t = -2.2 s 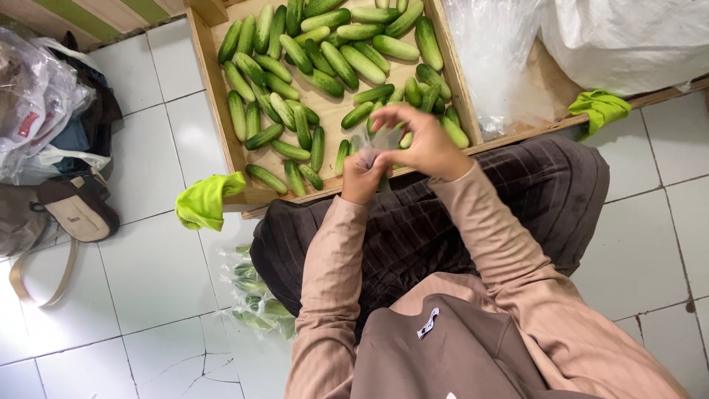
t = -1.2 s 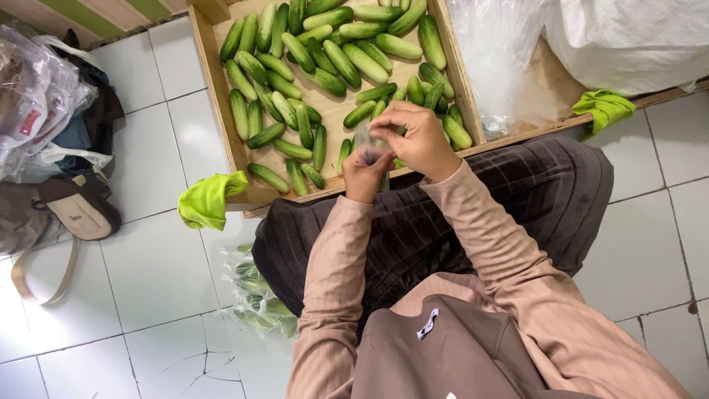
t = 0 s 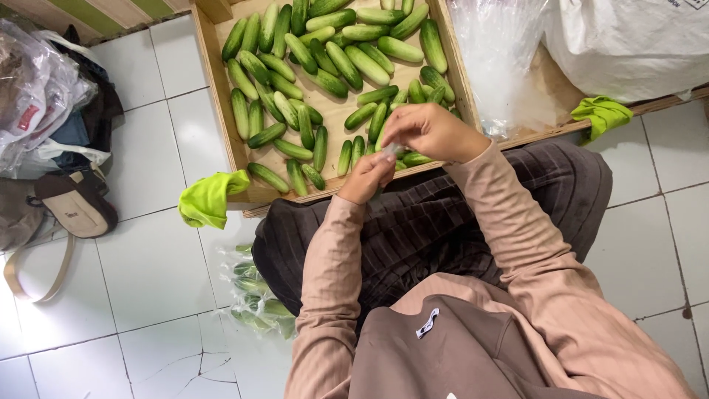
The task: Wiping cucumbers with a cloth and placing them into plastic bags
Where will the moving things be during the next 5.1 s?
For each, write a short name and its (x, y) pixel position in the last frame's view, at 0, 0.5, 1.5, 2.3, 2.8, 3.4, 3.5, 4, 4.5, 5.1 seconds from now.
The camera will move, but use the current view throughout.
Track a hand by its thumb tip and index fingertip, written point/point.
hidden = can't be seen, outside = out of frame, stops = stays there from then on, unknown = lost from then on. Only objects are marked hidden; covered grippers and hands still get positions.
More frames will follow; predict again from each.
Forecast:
cucumber in clear plastic bag: (384, 168) (385, 164) (383, 150) (420, 115) (398, 122) (382, 132) (383, 135) (388, 142) (379, 154) (385, 164)
left hand: (394, 156)/(390, 178) (395, 157)/(399, 159) (391, 150)/(380, 148) (404, 109)/(399, 112) (370, 136)/(363, 138) (356, 140)/(354, 142) (360, 141)/(356, 139) (366, 149)/(362, 141) (365, 147)/(360, 141) (382, 157)/(380, 145)
right hand: (392, 140)/(381, 146) (398, 139)/(396, 144) (409, 123)/(390, 131) (393, 132)/(396, 149) (365, 144)/(365, 147) (364, 153)/(366, 156) (370, 152)/(370, 155) (371, 155)/(368, 151) (372, 160)/(366, 159) (377, 151)/(379, 152)

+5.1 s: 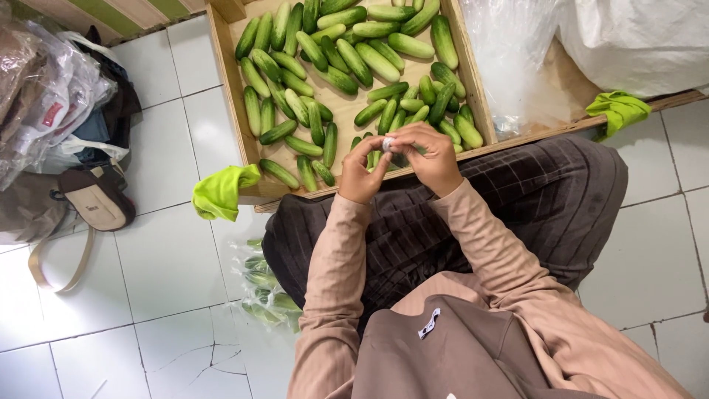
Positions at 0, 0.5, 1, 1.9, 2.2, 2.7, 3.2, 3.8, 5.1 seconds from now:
cucumber in clear plastic bag: (395, 158) (399, 161) (401, 169) (389, 174) (383, 179) (388, 188) (389, 182) (389, 179) (398, 185)
left hand: (392, 152)/(390, 140) (397, 153)/(394, 148) (381, 149)/(381, 144) (368, 146)/(366, 146) (364, 143)/(360, 143) (383, 152)/(377, 146) (391, 155)/(385, 149) (394, 153)/(388, 138) (409, 163)/(405, 142)
right hand: (387, 145)/(390, 145) (391, 147)/(398, 145) (387, 147)/(391, 131) (375, 144)/(372, 145) (374, 145)/(369, 146) (382, 155)/(383, 146) (389, 138)/(389, 143) (391, 145)/(393, 135) (416, 126)/(416, 132)

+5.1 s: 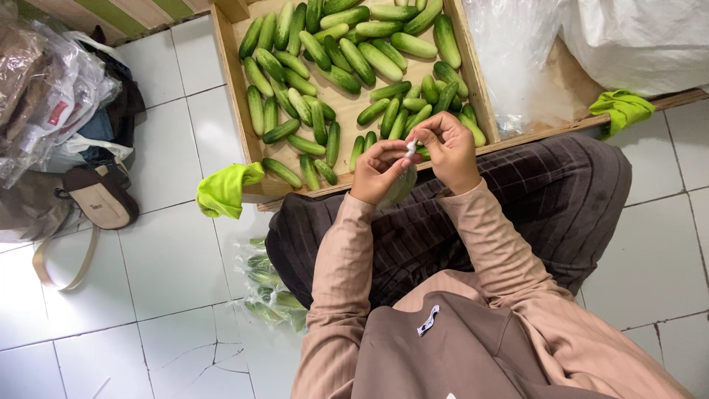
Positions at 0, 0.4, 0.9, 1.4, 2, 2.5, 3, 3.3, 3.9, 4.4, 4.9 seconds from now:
cucumber in clear plastic bag: (400, 183) (402, 183) (398, 181) (395, 182) (396, 174) (392, 172) (348, 188) (268, 264) (257, 276) (251, 278) (254, 269)
left hand: (412, 161)/(407, 141) (415, 161)/(413, 140) (405, 149)/(408, 143) (408, 158)/(399, 151) (402, 154)/(399, 143) (396, 150)/(393, 141) (334, 173)/(328, 172) (264, 272)/(257, 260) (300, 302)/(292, 312) (298, 291)/(287, 301) (293, 310)/(290, 319)
right hand: (418, 124)/(419, 130) (421, 122)/(422, 127) (402, 132)/(403, 138) (403, 133)/(402, 135) (398, 138)/(402, 138) (398, 137)/(398, 124) (342, 197)/(337, 163) (255, 271)/(245, 244) (267, 277)/(259, 269) (266, 280)/(254, 270) (285, 284)/(292, 282)

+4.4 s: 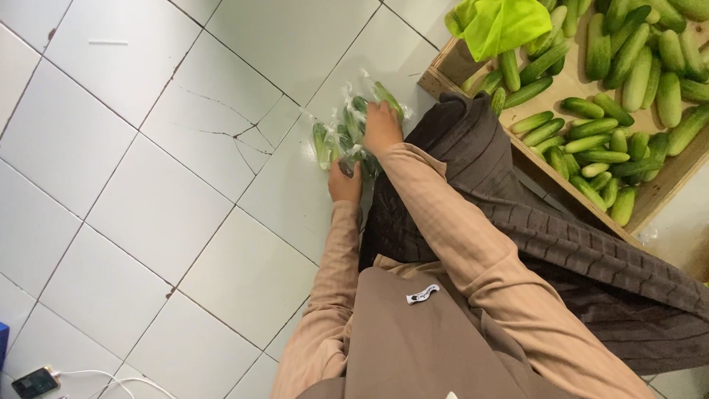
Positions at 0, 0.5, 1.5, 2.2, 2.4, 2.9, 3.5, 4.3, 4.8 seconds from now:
cucumber in clear plastic bag: (321, 146) (322, 146) (320, 155) (319, 155) (327, 167) (320, 153) (324, 143) (342, 153) (342, 153)
lime green cloth: (504, 24) (504, 24) (504, 24) (504, 24) (504, 24) (504, 24) (504, 24) (485, 13) (487, 14)
left hand: (359, 163)/(340, 159) (341, 172)/(334, 175) (375, 189)/(349, 184) (337, 178)/(337, 176) (314, 181)/(313, 172) (338, 159)/(326, 153) (342, 155)/(328, 148) (485, 98)/(478, 76) (489, 84)/(483, 48)
right hand: (373, 128)/(372, 110) (364, 147)/(370, 153) (364, 129)/(364, 120) (361, 131)/(363, 126) (369, 115)/(368, 104) (369, 120)/(363, 107) (363, 118)/(359, 103) (485, 37)/outside (494, 23)/(509, 14)

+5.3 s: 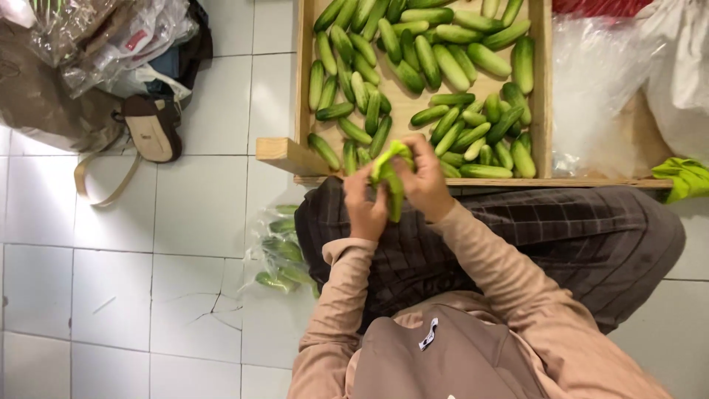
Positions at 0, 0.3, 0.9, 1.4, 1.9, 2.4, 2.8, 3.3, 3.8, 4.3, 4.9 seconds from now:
lime green cloth: (391, 174) (447, 186) (446, 197) (446, 202) (450, 201) (465, 192) (469, 187) (472, 187) (476, 188) (491, 163) (450, 174)
pale green cucumber: (451, 68) (451, 68) (451, 68) (451, 68) (451, 68) (451, 68) (451, 68) (451, 68) (437, 71) (450, 136) (435, 165)
left hand: (382, 180)/(372, 166) (432, 178)/(438, 167) (432, 186)/(439, 178) (429, 185)/(436, 176) (431, 189)/(438, 180) (438, 179)/(442, 165) (428, 110)/(429, 105) (453, 95)/(460, 89) (452, 87)/(455, 79) (451, 131)/(452, 109) (423, 163)/(430, 156)
right hand: (393, 154)/(394, 148) (453, 161)/(452, 157) (443, 182)/(442, 177) (437, 193)/(441, 191) (443, 195)/(447, 193) (462, 180)/(463, 179) (466, 174)/(467, 174) (470, 172)/(471, 174) (474, 171)/(476, 172) (502, 158)/(503, 151) (440, 178)/(446, 175)

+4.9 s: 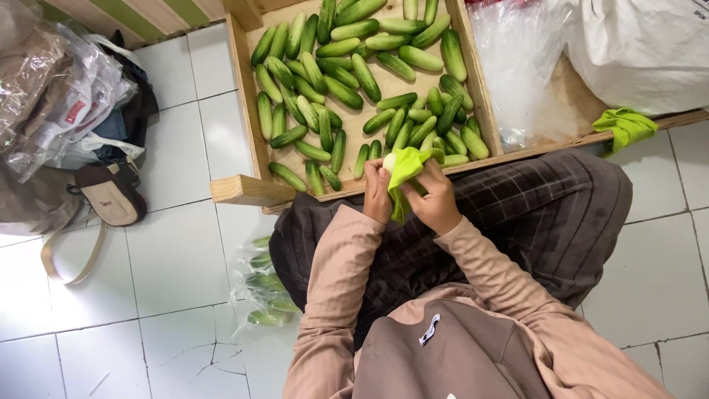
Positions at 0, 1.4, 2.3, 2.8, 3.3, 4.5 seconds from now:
lime green cloth: (408, 174) (404, 168) (399, 185) (425, 147) (421, 152) (423, 165)
pale green cucumber: (391, 168) (396, 175) (398, 154) (411, 159) (403, 149) (412, 147)
left hand: (380, 169)/(386, 160) (384, 176)/(389, 168) (377, 169)/(388, 167) (412, 185)/(395, 168) (403, 173)/(386, 163) (392, 173)/(403, 167)
right hand: (397, 181)/(402, 176) (388, 187)/(393, 156) (416, 163)/(393, 166) (434, 143)/(433, 125) (400, 162)/(400, 141) (428, 127)/(410, 135)

